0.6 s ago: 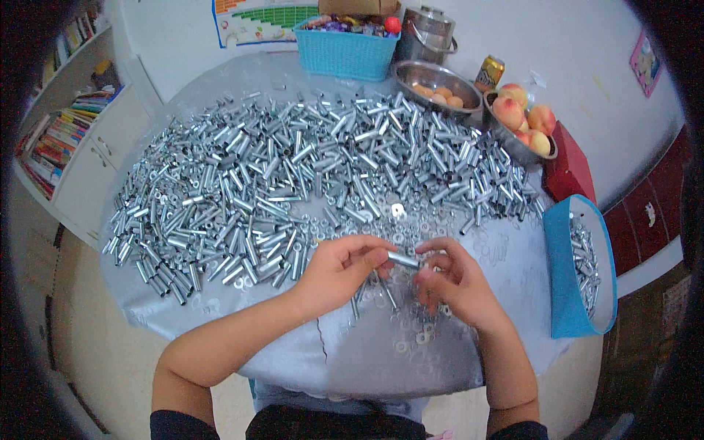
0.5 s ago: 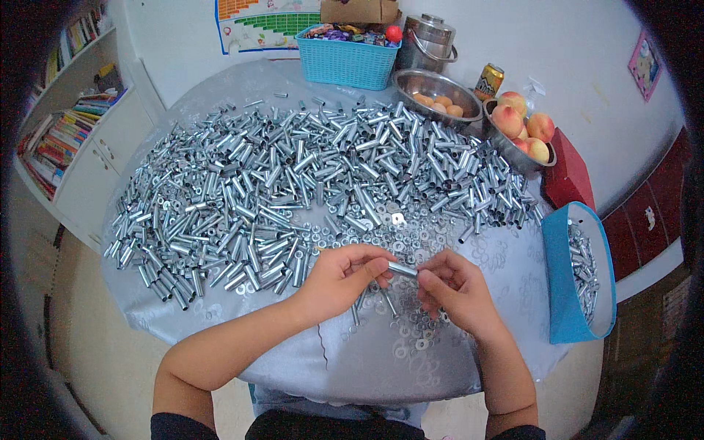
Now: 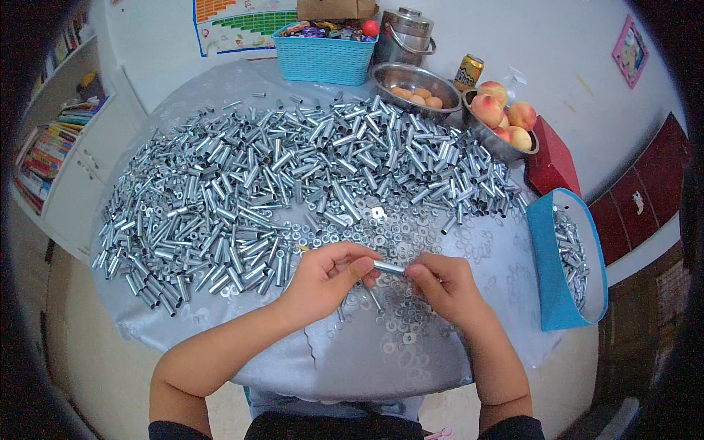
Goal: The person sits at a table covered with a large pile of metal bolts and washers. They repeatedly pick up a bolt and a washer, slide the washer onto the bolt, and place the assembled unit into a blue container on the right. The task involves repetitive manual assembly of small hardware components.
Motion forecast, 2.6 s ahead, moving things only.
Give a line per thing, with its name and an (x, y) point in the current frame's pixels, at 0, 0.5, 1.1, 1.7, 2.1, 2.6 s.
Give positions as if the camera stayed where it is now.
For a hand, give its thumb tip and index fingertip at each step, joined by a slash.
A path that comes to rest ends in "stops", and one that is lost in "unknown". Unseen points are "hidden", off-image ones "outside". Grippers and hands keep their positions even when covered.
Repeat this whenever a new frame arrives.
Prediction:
right hand: (406, 276)/(410, 265) (407, 273)/(405, 261) (401, 275)/(402, 267) (401, 276)/(402, 269) (403, 266)/(400, 273) (405, 266)/(408, 288)

